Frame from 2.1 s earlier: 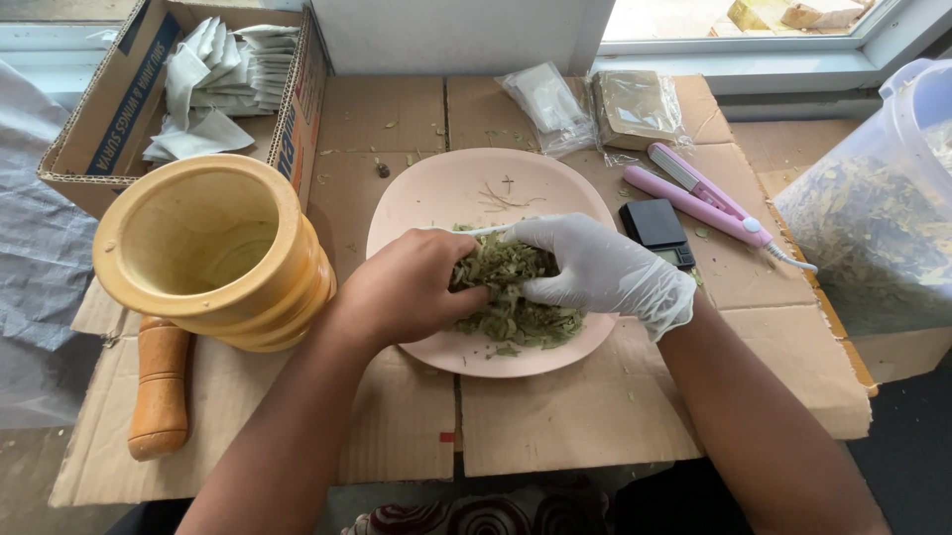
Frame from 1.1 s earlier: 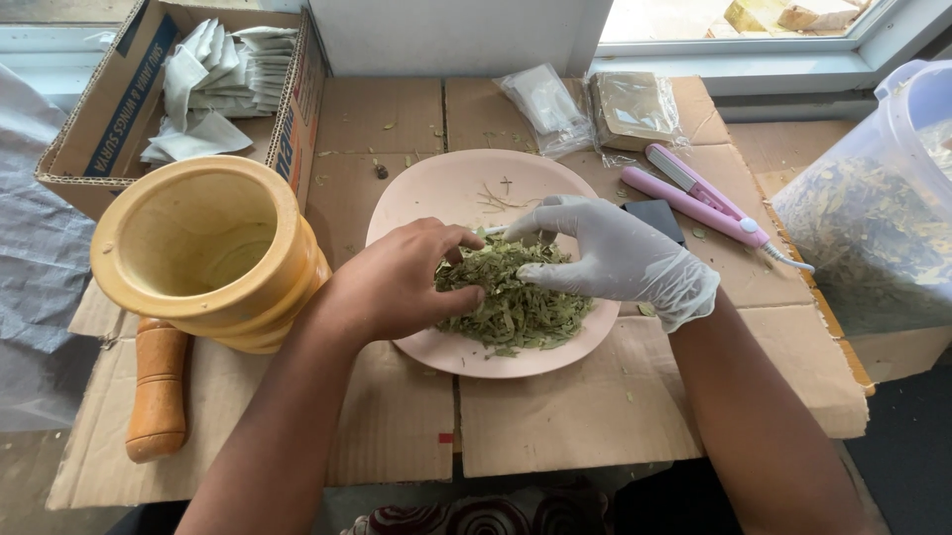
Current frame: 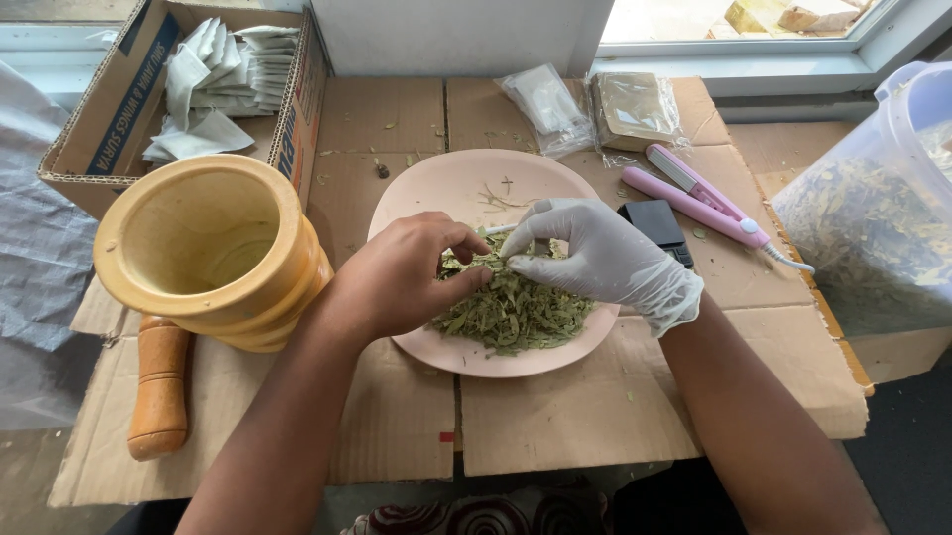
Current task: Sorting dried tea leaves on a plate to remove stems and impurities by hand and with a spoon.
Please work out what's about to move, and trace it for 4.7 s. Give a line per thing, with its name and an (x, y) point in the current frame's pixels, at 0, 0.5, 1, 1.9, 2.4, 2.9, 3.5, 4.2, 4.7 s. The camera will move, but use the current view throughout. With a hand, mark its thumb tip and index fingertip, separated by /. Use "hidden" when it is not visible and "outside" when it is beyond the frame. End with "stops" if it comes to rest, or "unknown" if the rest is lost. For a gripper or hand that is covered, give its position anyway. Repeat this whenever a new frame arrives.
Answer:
thin dried tea stem: (497, 260) (500, 258) (497, 234) (514, 226) (501, 203) (501, 200) hidden hidden hidden
left hand: (485, 269)/(482, 256) (497, 263)/(496, 260) (486, 240)/(483, 243) (482, 230)/(481, 235) (486, 307)/(472, 282) (470, 324)/(475, 321) (481, 306)/(474, 301) (477, 258)/(477, 251) (475, 251)/(477, 242)
right hand: (511, 263)/(498, 259) (501, 277)/(490, 265) (505, 247)/(498, 240) (499, 241)/(497, 225) (509, 215)/(513, 210) (519, 207)/(509, 194) (552, 332)/(534, 232) (547, 245)/(554, 235) (545, 243)/(564, 235)

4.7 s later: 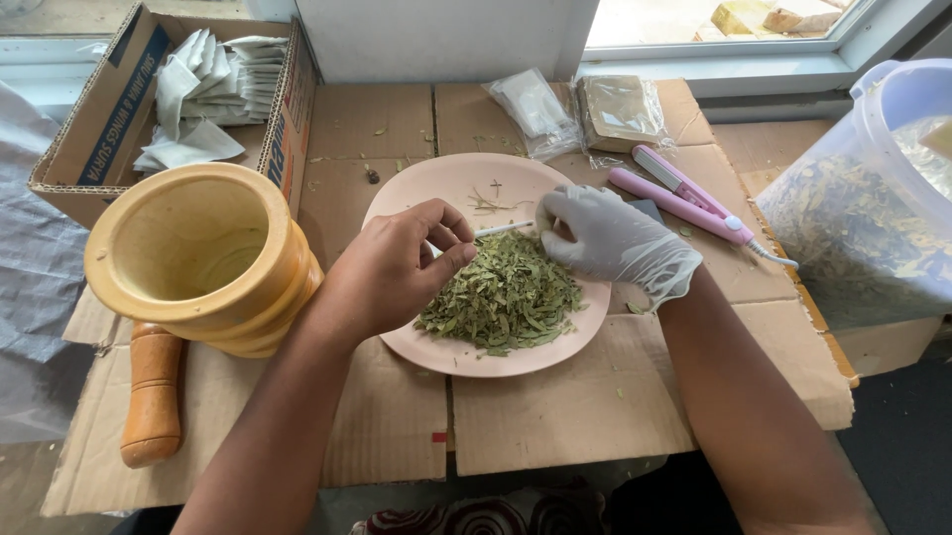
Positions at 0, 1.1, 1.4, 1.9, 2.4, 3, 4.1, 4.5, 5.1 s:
thin dried tea stem: hidden (490, 232) (492, 236) (488, 233) (485, 226) (485, 210) (485, 190) (485, 183) hidden
left hand: (463, 252)/(466, 243) (480, 244)/(482, 223) (484, 244)/(491, 230) (475, 229)/(477, 222) (474, 226)/(476, 218) (472, 212)/(474, 201) (457, 182)/(452, 193) (474, 217)/(473, 219) (458, 228)/(457, 197)
right hand: (534, 244)/(553, 236) (500, 245)/(505, 223) (496, 243)/(500, 224) (494, 250)/(494, 230) (481, 238)/(480, 219) (488, 217)/(491, 203) (493, 192)/(491, 179) (500, 184)/(489, 170) (527, 190)/(516, 165)

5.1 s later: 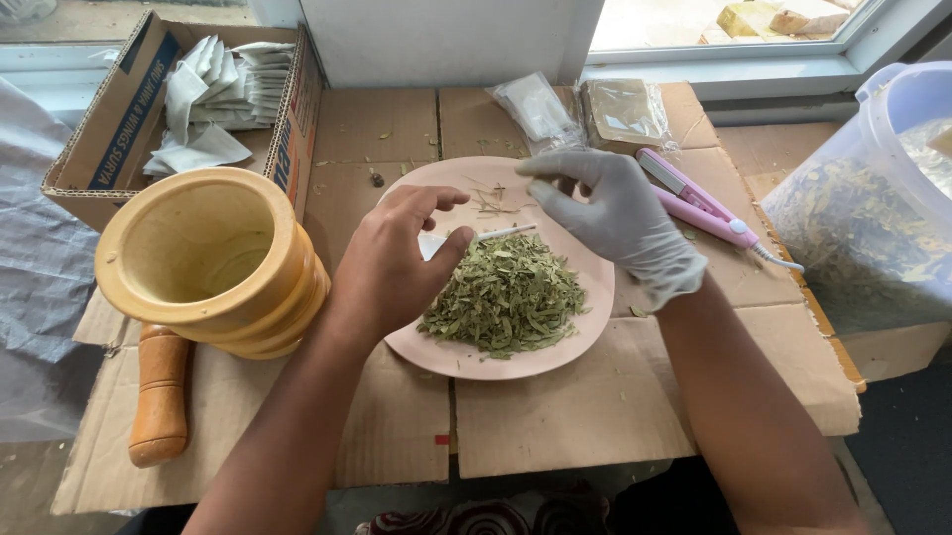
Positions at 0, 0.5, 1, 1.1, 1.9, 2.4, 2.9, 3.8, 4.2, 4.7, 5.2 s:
left hand: (461, 231)/(460, 199) (477, 323)/(482, 257) (467, 299)/(468, 274) (468, 297)/(470, 276) (465, 284)/(480, 265) (474, 269)/(481, 267) (477, 268)/(476, 263) (476, 252)/(467, 241) (476, 253)/(467, 244) (475, 237)/(469, 227) (479, 236)/(468, 225)
right hand: (529, 193)/(519, 168) (529, 290)/(515, 263) (521, 281)/(511, 269) (514, 280)/(494, 258) (501, 265)/(498, 260) (507, 250)/(500, 245) (502, 243)/(500, 237) (496, 218)/(494, 209) (495, 175)/(491, 165) (495, 233)/(468, 206) (486, 231)/(479, 214)

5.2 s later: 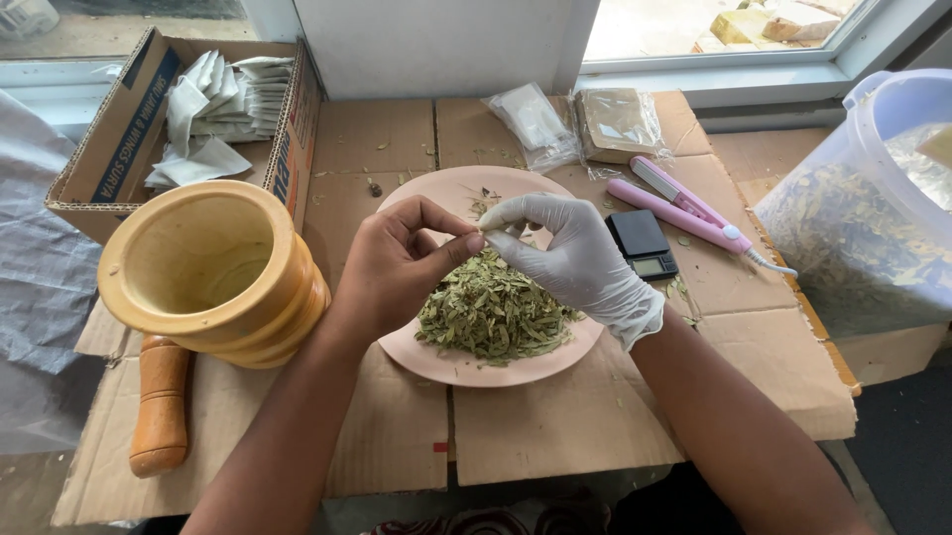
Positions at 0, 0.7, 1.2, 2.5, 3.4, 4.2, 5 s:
left hand: (475, 245)/(464, 234) (466, 236)/(449, 196) (457, 246)/(456, 211) (466, 270)/(489, 254) (470, 271)/(482, 260) (487, 260)/(478, 237) (475, 237)/(470, 241)
right hand: (481, 240)/(475, 224) (507, 217)/(507, 213) (500, 225)/(504, 217) (494, 276)/(480, 257) (505, 270)/(491, 267) (500, 257)/(481, 243) (489, 270)/(472, 264)

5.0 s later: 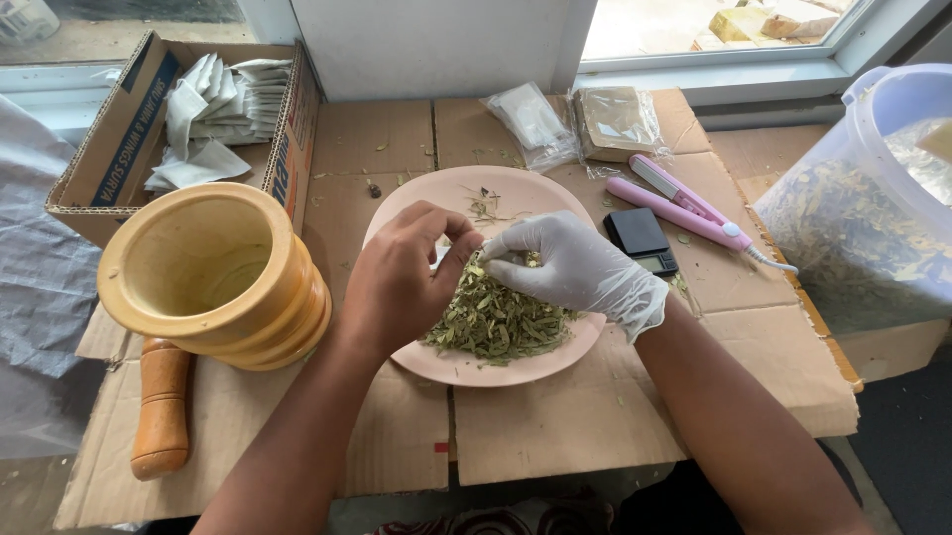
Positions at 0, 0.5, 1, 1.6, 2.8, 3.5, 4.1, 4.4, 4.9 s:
left hand: (474, 237)/(469, 241) (473, 229)/(466, 239) (465, 248)/(461, 254) (464, 301)/(473, 253) (453, 248)/(428, 186) (453, 258)/(433, 196) (458, 261)/(439, 198) (460, 262)/(443, 203) (462, 262)/(446, 204)
right hand: (488, 269)/(471, 263) (478, 250)/(472, 237) (484, 202)/(476, 192) (482, 241)/(475, 208) (475, 264)/(472, 255) (489, 218)/(484, 216) (497, 235)/(469, 218) (483, 259)/(468, 247) (479, 251)/(473, 239)

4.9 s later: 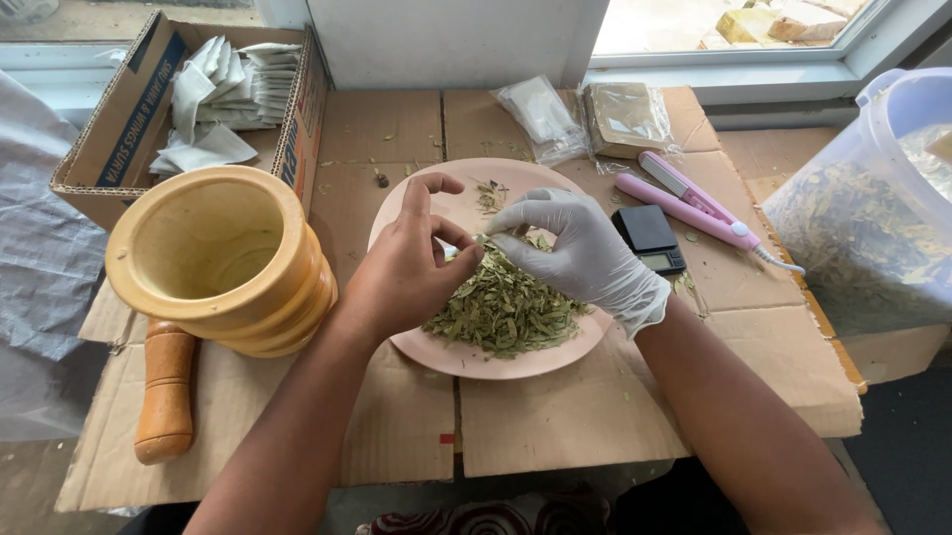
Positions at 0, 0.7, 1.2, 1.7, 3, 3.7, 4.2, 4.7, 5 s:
left hand: (472, 253)/(457, 194) (470, 305)/(484, 257) (486, 351)/(496, 263) (442, 342)/(449, 268) (483, 330)/(482, 279) (487, 278)/(468, 285) (480, 291)/(462, 270) (483, 326)/(467, 250) (479, 337)/(473, 256)
right hand: (490, 243)/(483, 230) (505, 196)/(506, 189) (527, 258)/(512, 250) (580, 324)/(576, 282) (517, 321)/(489, 278) (527, 270)/(497, 236) (518, 290)/(495, 256) (522, 302)/(496, 251) (521, 315)/(491, 270)

